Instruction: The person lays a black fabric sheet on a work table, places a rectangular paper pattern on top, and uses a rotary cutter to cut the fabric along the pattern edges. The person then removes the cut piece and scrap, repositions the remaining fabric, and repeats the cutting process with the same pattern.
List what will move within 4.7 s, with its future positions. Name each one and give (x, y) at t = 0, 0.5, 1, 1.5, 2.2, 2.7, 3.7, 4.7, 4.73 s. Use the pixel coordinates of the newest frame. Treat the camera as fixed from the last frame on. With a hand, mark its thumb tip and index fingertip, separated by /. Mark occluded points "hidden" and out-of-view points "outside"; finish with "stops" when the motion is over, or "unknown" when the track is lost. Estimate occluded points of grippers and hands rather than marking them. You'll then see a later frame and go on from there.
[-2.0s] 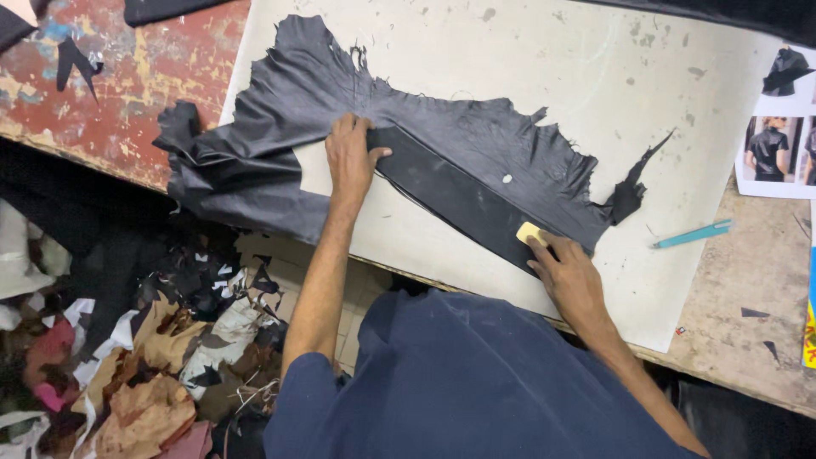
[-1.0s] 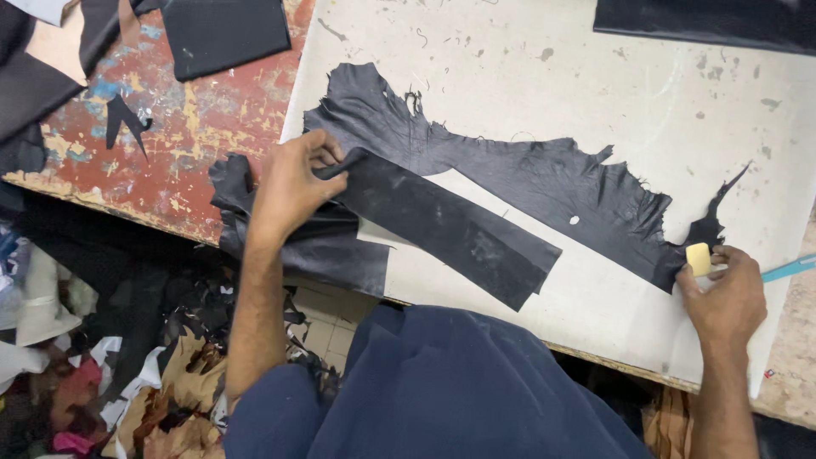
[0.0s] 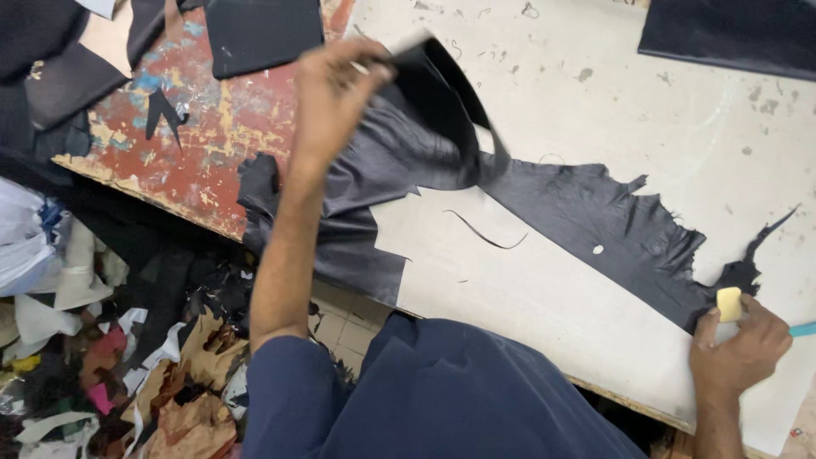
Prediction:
black leather strip: (440, 102) outside stops
ragged black leather hide: (414, 166) (414, 166) (414, 166) (421, 144) (433, 152) (503, 219) (527, 189) (526, 183) (526, 183)
small yellow block: (729, 303) (724, 302) (810, 353) outside stops
teal utility knife: (802, 330) (802, 330) (802, 330) (802, 330) (802, 330) (802, 330) (802, 330) outside outside
left hand: (383, 77)/(383, 64) (338, 95)/(317, 61) (303, 195)/(286, 184) (321, 265)/(351, 245) (283, 278)/(292, 259) (408, 111)/(432, 73) (378, 202)/(368, 202) (370, 196)/(360, 194) (370, 196)/(360, 194)
right hand: (716, 325)/(737, 313) (710, 312)/(738, 311) (783, 348)/outside outside (592, 232)/(611, 222) outside outside (780, 343)/(794, 331) (789, 348)/(800, 333)

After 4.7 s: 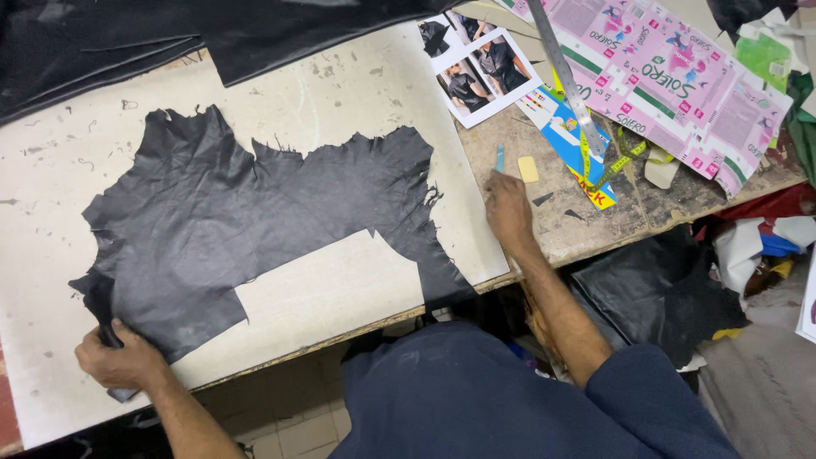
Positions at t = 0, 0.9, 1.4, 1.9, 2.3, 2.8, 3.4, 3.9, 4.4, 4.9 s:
ragged black leather hide: (261, 217) (276, 222) (289, 235) (279, 238) (271, 232) (297, 252) (289, 238) (296, 222) (283, 224) (286, 228)
left hand: (118, 323)/(105, 329) (117, 322)/(112, 330) (111, 333)/(109, 345) (91, 359)/(87, 363) (273, 315)/(273, 276) (265, 237)/(262, 187) (295, 199)/(253, 164) (365, 280)/(353, 232) (145, 328)/(105, 317) (193, 251)/(152, 222)
right hand: (489, 198)/(486, 184) (349, 221)/(370, 177) (403, 192)/(425, 159) (204, 296)/(221, 237) (176, 356)/(146, 309) (406, 183)/(416, 141) (403, 179)/(414, 136) (408, 170)/(417, 127) (397, 169)/(409, 128) (335, 202)/(335, 161)

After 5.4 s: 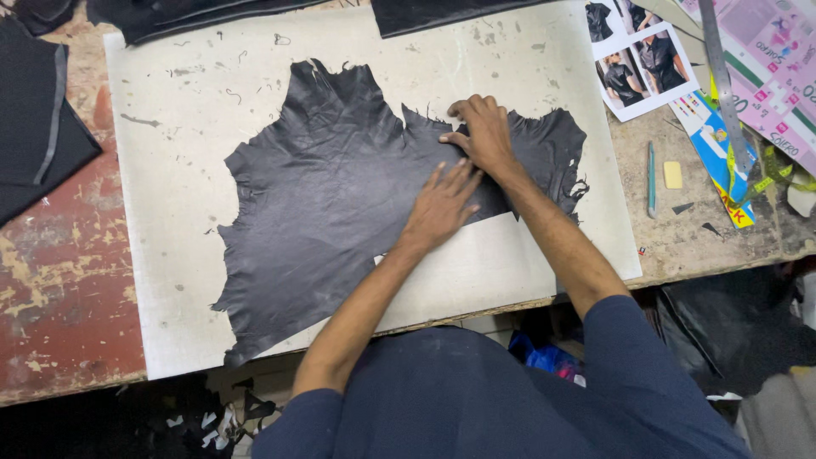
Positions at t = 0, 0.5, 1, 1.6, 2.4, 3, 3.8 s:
card pattern with pink printed side: (765, 70) (765, 70) (765, 70) (765, 70) (765, 70) outside outside
left hand: (476, 208)/(474, 172) (500, 202)/(496, 176) (493, 207)/(489, 177) (481, 190)/(474, 157) (490, 176)/(418, 152) (491, 178)/(419, 156) (601, 247)/(565, 192)
right hand: (443, 137)/(453, 117) (433, 141)/(441, 121) (423, 135)/(431, 128) (438, 117)/(433, 101) (431, 141)/(437, 126) (430, 130)/(437, 125) (720, 55)/(747, 28)

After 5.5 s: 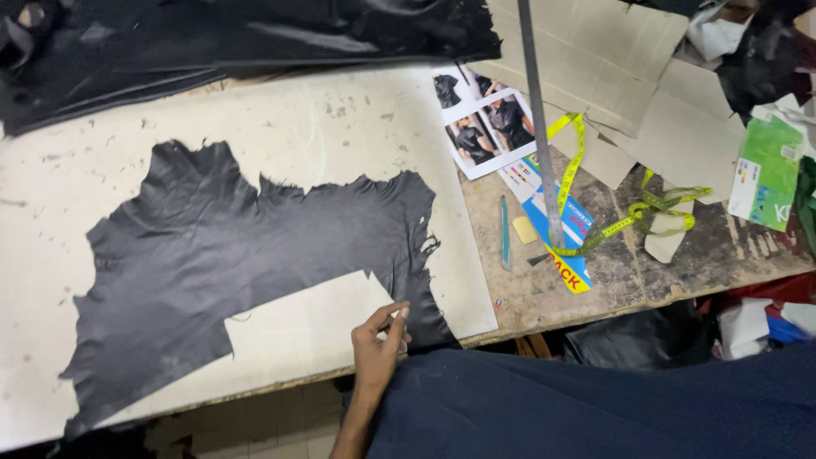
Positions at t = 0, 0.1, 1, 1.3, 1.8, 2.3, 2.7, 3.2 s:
card pattern with pink printed side: hidden (668, 98) (312, 349) (317, 331) (325, 318) (338, 296) (331, 297) (328, 296)
left hand: (408, 312)/(408, 301) (423, 312)/(405, 275) (277, 329)/(290, 292) (294, 350)/(300, 337) (301, 342)/(275, 313) (369, 266)/(332, 239) (363, 268)/(323, 236) (359, 275)/(320, 240)

